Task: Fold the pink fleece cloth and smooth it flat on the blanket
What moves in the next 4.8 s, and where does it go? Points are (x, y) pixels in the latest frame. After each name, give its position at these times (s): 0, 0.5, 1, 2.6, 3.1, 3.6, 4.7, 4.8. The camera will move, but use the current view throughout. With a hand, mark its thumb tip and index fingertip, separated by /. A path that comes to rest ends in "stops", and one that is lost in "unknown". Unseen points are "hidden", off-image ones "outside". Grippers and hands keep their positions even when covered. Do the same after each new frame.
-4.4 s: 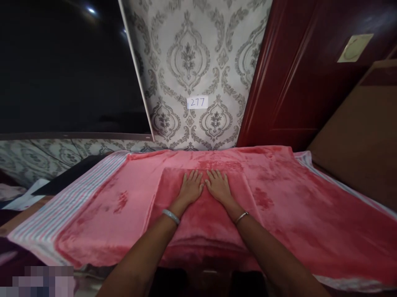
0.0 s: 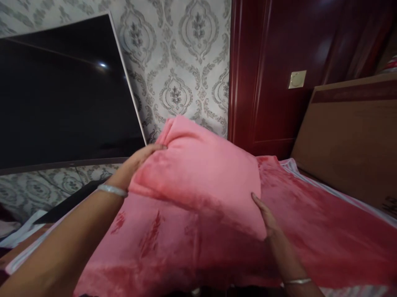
folded pink fleece cloth: (200, 172) (200, 210) (203, 214) (194, 211) stops
right hand: (247, 194)/(233, 200) (237, 207)/(234, 213) (239, 209)/(239, 206) (232, 193)/(235, 195) (237, 205)/(237, 198) (232, 203)/(233, 192) (211, 196)/(212, 188) (211, 196)/(212, 187)

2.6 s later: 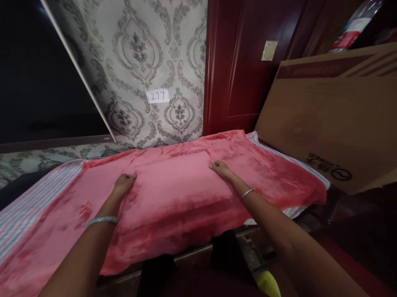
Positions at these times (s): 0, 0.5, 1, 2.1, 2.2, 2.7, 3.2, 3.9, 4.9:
left hand: (138, 174)/(134, 178) (131, 188)/(129, 180) (136, 185)/(133, 176) (169, 180)/(165, 169) (169, 179)/(165, 169) (159, 195)/(154, 183) (163, 191)/(159, 180) (183, 205)/(181, 187) (177, 216)/(176, 198)
right hand: (209, 166)/(211, 167) (214, 175)/(213, 169) (209, 174)/(210, 164) (189, 172)/(189, 164) (189, 171)/(190, 163) (173, 199)/(171, 185) (176, 182)/(174, 174) (180, 169)/(177, 163) (163, 169)/(162, 165)

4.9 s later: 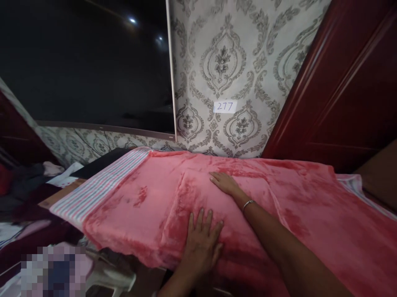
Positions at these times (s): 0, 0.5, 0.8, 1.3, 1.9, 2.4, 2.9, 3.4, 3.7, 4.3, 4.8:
left hand: (220, 242)/(223, 221) (192, 234)/(198, 216) (192, 235)/(197, 216) (191, 233)/(197, 215) (248, 261)/(257, 235) (246, 257)/(256, 235) (241, 252)/(255, 233) (275, 221)/(279, 212) (267, 194)/(268, 184) (267, 189)/(264, 178) (241, 195)/(245, 188)
right hand: (211, 178)/(210, 173) (186, 200)/(178, 190) (186, 178)/(184, 173) (189, 173)/(188, 166) (231, 198)/(225, 185) (237, 179)/(236, 172) (253, 221)/(253, 203) (255, 234)/(253, 215) (252, 236)/(251, 215) (254, 238)/(252, 216) (227, 226)/(218, 211)

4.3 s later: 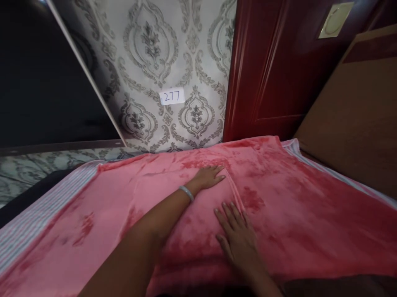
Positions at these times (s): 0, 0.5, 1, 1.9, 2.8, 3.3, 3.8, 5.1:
left hand: (225, 176)/(224, 166) (200, 192)/(205, 182) (189, 175)/(191, 170) (167, 190)/(172, 179) (149, 210)/(153, 191) (152, 236)/(154, 213) (152, 254)/(156, 222) (202, 254)/(208, 227)
right hand: (218, 232)/(213, 210) (183, 235)/(175, 220) (184, 239)/(172, 219) (146, 248)/(136, 232) (168, 229)/(163, 217) (215, 215)/(212, 198) (240, 250)/(234, 217) (208, 188)/(206, 175)

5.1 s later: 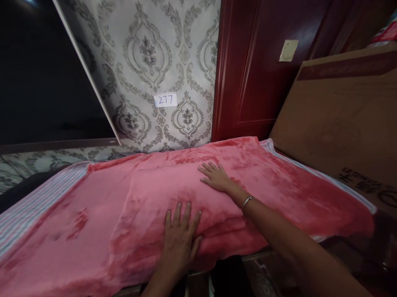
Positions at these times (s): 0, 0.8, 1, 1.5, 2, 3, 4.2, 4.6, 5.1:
folded pink fleece cloth: (179, 202) (179, 202) (179, 202) (179, 202) (179, 202) (179, 202) (179, 202) (179, 204) (166, 189)
left hand: (196, 236)/(201, 211) (209, 237)/(213, 212) (211, 242)/(213, 216) (161, 171)/(158, 167) (153, 173)/(154, 171) (166, 217)/(164, 198) (124, 259)/(136, 230) (118, 244)/(128, 225) (64, 138)/(72, 137)
right hand: (199, 181)/(197, 170) (188, 174)/(189, 166) (190, 175)/(191, 166) (194, 164)/(196, 166) (198, 164)/(198, 167) (197, 202)/(194, 189) (238, 227)/(223, 205) (238, 218)/(225, 203) (247, 127)/(252, 113)

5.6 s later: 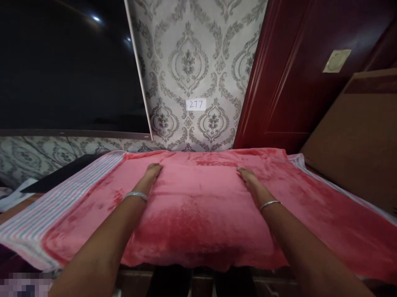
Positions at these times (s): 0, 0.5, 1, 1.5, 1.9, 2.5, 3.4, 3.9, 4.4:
right hand: (234, 165)/(233, 166) (205, 176)/(203, 172) (215, 172)/(215, 171) (223, 171)/(222, 173) (211, 192)/(210, 179) (232, 207)/(231, 193) (210, 235)/(207, 212) (204, 220)/(195, 205) (197, 178)/(195, 170)

